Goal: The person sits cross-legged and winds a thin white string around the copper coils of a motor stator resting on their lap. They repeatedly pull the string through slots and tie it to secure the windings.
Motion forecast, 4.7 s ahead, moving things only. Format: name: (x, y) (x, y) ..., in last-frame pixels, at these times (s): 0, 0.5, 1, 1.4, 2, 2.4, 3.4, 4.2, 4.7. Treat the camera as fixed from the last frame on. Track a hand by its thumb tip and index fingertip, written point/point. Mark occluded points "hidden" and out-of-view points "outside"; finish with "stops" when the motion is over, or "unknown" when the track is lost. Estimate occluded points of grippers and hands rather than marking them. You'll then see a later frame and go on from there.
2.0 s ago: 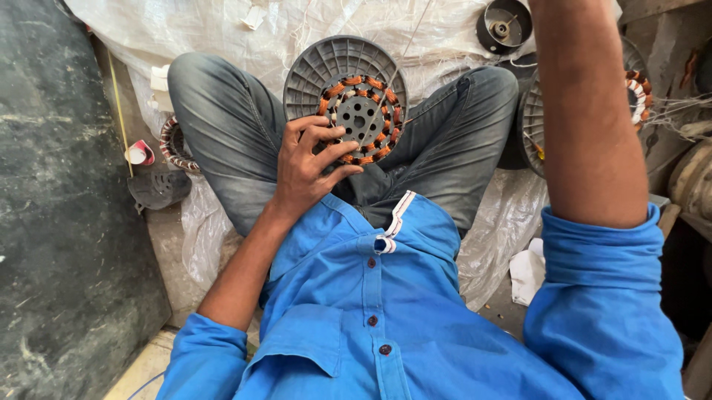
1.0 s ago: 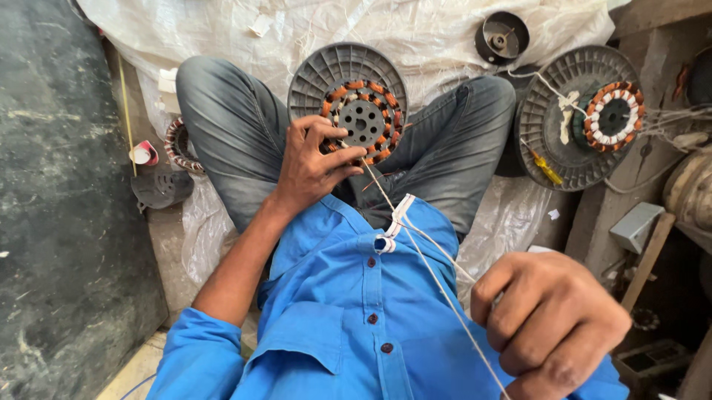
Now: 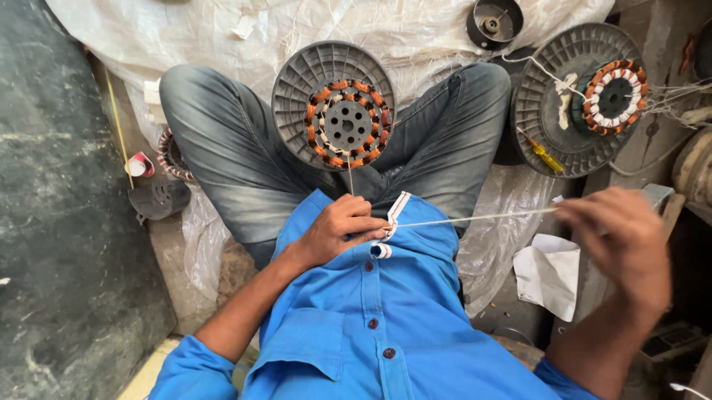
thin white string: (445, 220) (445, 203) (463, 191) (366, 220) (368, 214) (365, 209) (351, 209) (361, 203) (336, 169)
left hand: (384, 237)/(386, 227) (368, 233)/(368, 223) (349, 217)/(348, 211) (347, 201)/(343, 177) (338, 190)/(341, 192) (336, 182)/(343, 183) (314, 174)/(317, 172) (337, 173)/(331, 155) (351, 195)/(348, 185)
right hand: (571, 217)/(574, 207) (555, 181)/(559, 176) (658, 152)/(660, 146) (416, 184)/(405, 179) (387, 181)/(376, 173) (371, 179)/(374, 168) (360, 126)/(360, 119) (342, 135)/(342, 126) (353, 199)/(347, 173)

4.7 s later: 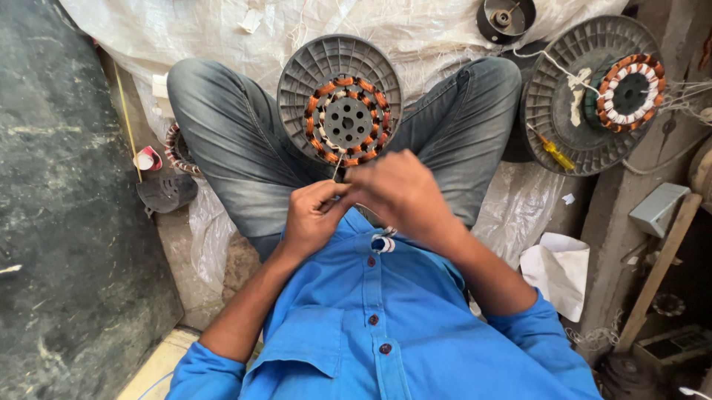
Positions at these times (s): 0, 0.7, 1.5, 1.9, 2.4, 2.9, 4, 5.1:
thin white string: (339, 169) (353, 183) (366, 160) (375, 153) (350, 156) (354, 141) (350, 138) (348, 134)
left hand: (355, 195)/(352, 185) (374, 231)/(380, 222) (354, 216)/(363, 204) (345, 186)/(366, 190) (348, 145)/(359, 151) (341, 160)/(345, 146) (339, 157)/(338, 147) (339, 158)/(339, 146)
right hand: (356, 199)/(350, 173) (371, 194)/(353, 181) (487, 171)/(491, 166) (523, 135)/(539, 126) (355, 178)/(354, 167) (360, 177)/(365, 168) (366, 171)/(363, 164) (361, 142)/(365, 135)

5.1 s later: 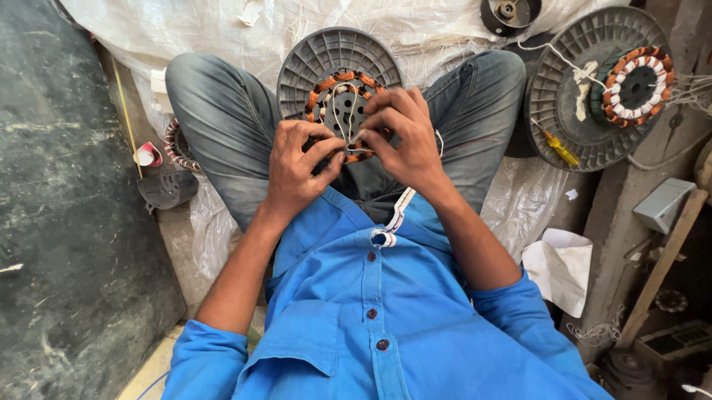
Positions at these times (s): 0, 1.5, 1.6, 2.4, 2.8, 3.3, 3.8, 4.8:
thin white string: (349, 128) (347, 130) (345, 128) (350, 133) (359, 144) (462, 158) (367, 169) (371, 178)
right hand: (362, 136)/(367, 129) (357, 132)/(361, 124) (360, 134)/(363, 126) (363, 137)/(366, 128) (379, 171)/(393, 139) (586, 169)/(581, 168) (374, 180)/(371, 168) (389, 190)/(380, 185)

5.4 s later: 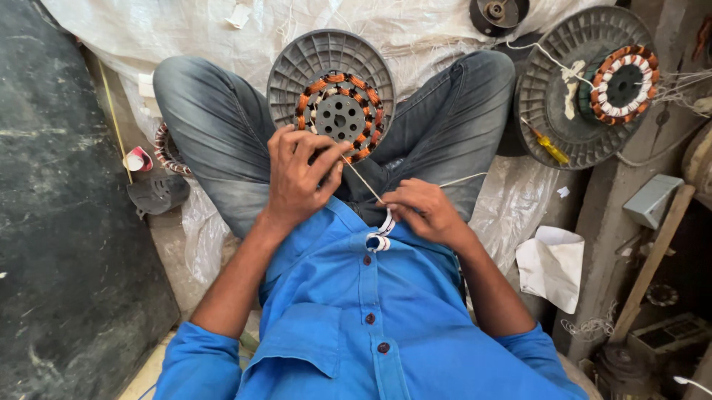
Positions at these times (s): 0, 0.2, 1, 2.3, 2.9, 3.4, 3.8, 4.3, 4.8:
thin white string: (367, 184) (366, 186) (481, 168) (373, 187) stops
yellow-handled screwdriver: (546, 143) (546, 143) (546, 143) (373, 165) (370, 157) (371, 158) (380, 161) (380, 162) (412, 174)
left hand: (341, 164)/(345, 146) (348, 159)/(345, 142) (391, 203)/(390, 185) (356, 167)/(338, 138) (364, 161)/(348, 141) stops
right hand: (395, 207)/(384, 201) (387, 210)/(375, 205) (397, 204)/(389, 192) (376, 182)/(377, 163) (372, 172)/(374, 157) (374, 160)/(373, 153) (370, 164)/(375, 153) (371, 164)/(376, 154) (409, 170)/(414, 159)

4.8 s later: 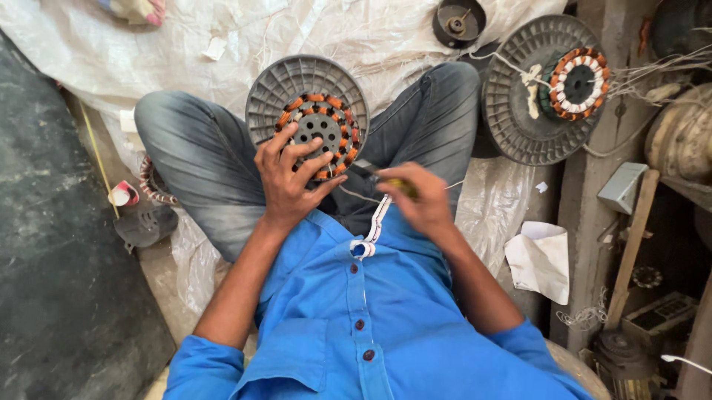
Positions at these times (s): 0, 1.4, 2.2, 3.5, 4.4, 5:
thin white string: (362, 197) (362, 197) (402, 210) (441, 210) (318, 212) (302, 206)
yellow-handled screwdriver: (392, 182) (514, 133) stops
left hand: (344, 179)/(329, 158) (330, 179)/(322, 150) (315, 183)/(323, 162) (365, 214)/(367, 204) (303, 187)/(324, 180) (333, 193)/(332, 182)
right hand: (389, 179)/(393, 168) (382, 190)/(375, 181) (324, 204)/(327, 198) unknown

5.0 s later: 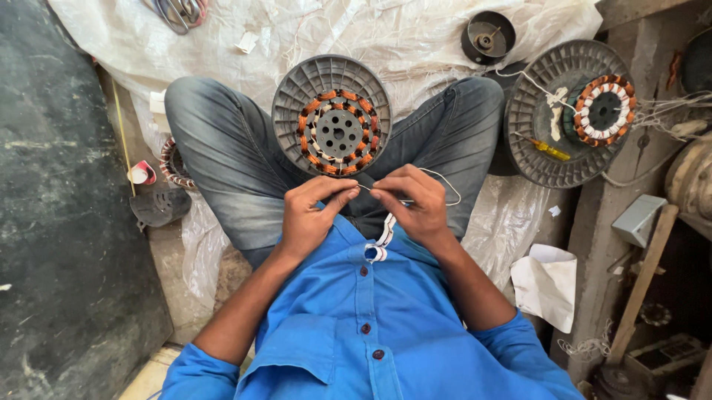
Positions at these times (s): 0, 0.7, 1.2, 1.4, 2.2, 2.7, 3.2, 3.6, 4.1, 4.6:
thin white string: (367, 188) (367, 189) (374, 193) (372, 193) (377, 197) (379, 199) (337, 190) (345, 173) (445, 175) (360, 167)
left hand: (354, 192)/(353, 181) (337, 176)/(338, 175) (348, 184)/(342, 181) (349, 184)/(342, 183) (349, 183)/(340, 170) (358, 180)/(352, 172) (370, 234)/(375, 227) (361, 228)/(375, 230) (343, 191)/(345, 173) (341, 168)/(343, 155)
right hand: (371, 191)/(376, 182) (374, 175)/(378, 165) (370, 147)/(375, 143) (367, 146)/(373, 142) (349, 131)/(352, 123) (354, 148)/(360, 130) (352, 255)/(343, 236) (405, 202)/(395, 197) (591, 163)/(582, 154) (368, 182)/(371, 167)

